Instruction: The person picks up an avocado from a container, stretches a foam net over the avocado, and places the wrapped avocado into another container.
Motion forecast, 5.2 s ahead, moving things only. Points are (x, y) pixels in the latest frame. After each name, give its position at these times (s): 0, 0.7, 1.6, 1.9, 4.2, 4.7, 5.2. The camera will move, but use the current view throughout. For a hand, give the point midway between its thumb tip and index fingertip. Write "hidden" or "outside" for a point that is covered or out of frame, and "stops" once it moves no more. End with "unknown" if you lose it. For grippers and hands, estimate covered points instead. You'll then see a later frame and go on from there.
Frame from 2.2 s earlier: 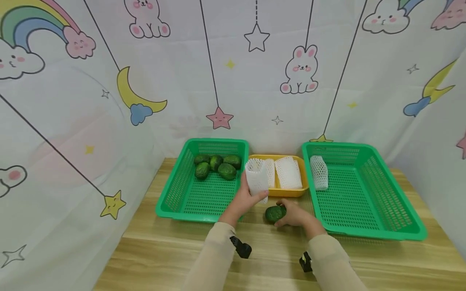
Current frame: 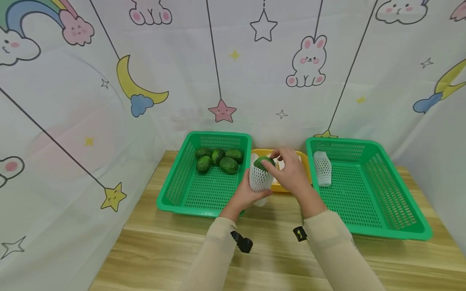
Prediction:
green avocado: (264, 166) (261, 172) (260, 176) (260, 176) hidden hidden hidden
white foam net sleeve: (261, 179) (259, 179) (258, 180) (259, 179) (338, 169) stops
right hand: (262, 161) (258, 166) (260, 173) (262, 169) (341, 168) (337, 168) (339, 159)

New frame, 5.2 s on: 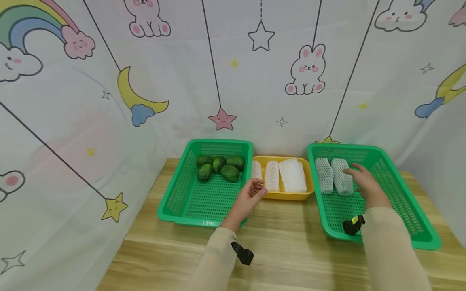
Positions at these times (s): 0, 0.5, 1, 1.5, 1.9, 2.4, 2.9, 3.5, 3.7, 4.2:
green avocado: (205, 172) (205, 172) (206, 170) (207, 169) (206, 181) (209, 170) (218, 164) (240, 167) (253, 169) (278, 181)
left hand: (260, 185) (261, 185) (238, 145) (205, 166) (207, 177) (209, 171) (219, 163) (240, 166) (251, 168) (273, 180)
right hand: (341, 165) (312, 184) stops

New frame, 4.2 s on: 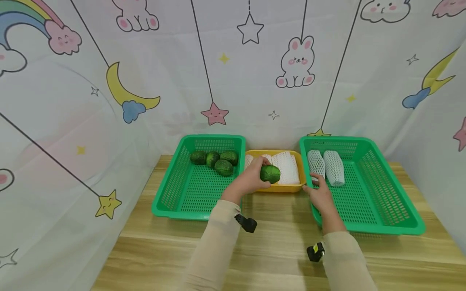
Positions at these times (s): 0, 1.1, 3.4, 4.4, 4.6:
green avocado: (270, 174) (279, 208) (273, 208) (270, 206) (275, 193)
white foam net sleeve: (286, 167) (286, 167) (261, 175) (259, 172) (258, 171)
left hand: (266, 174) (274, 205) (251, 174) (260, 179) (259, 178)

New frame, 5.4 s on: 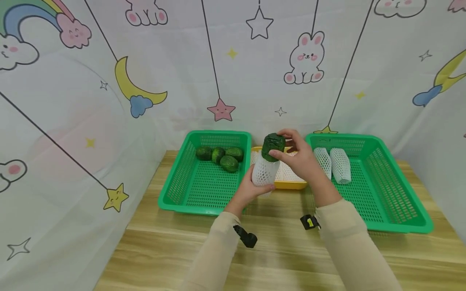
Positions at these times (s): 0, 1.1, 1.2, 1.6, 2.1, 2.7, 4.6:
green avocado: (273, 147) (275, 148) (276, 148) (267, 156) (265, 163) (264, 168) hidden
white foam net sleeve: (265, 171) (266, 171) (266, 172) (263, 171) (262, 171) (264, 170) (367, 150)
right hand: (269, 143) (275, 146) (275, 146) (266, 152) (260, 161) (260, 156) (367, 147)

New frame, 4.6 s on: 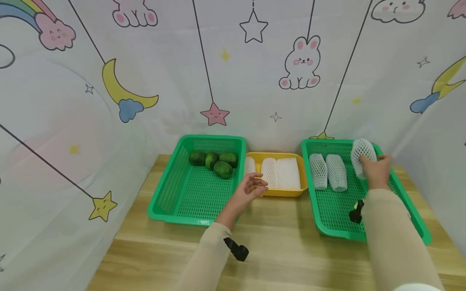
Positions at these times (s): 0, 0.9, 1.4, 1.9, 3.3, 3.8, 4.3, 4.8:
white foam net sleeve: (363, 157) (354, 171) (357, 174) stops
green avocado: (223, 170) (223, 170) (223, 170) (223, 170) (225, 171) (251, 177) (275, 192) (278, 208)
right hand: (363, 154) (355, 170) (321, 174) (305, 188) stops

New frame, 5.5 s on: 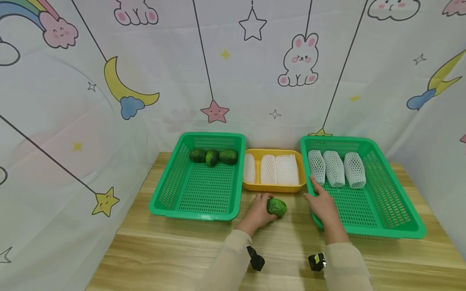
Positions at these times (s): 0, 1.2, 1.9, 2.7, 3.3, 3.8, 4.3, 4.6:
green avocado: (277, 208) (273, 208) (273, 208) (273, 208) (273, 208) (271, 207) (281, 149) (257, 154)
white foam net sleeve: (249, 168) (249, 168) (252, 163) (259, 179) (259, 177) (253, 180) (254, 180) (254, 184)
left hand: (270, 205) (238, 182) (238, 182) (252, 175) (260, 176) stops

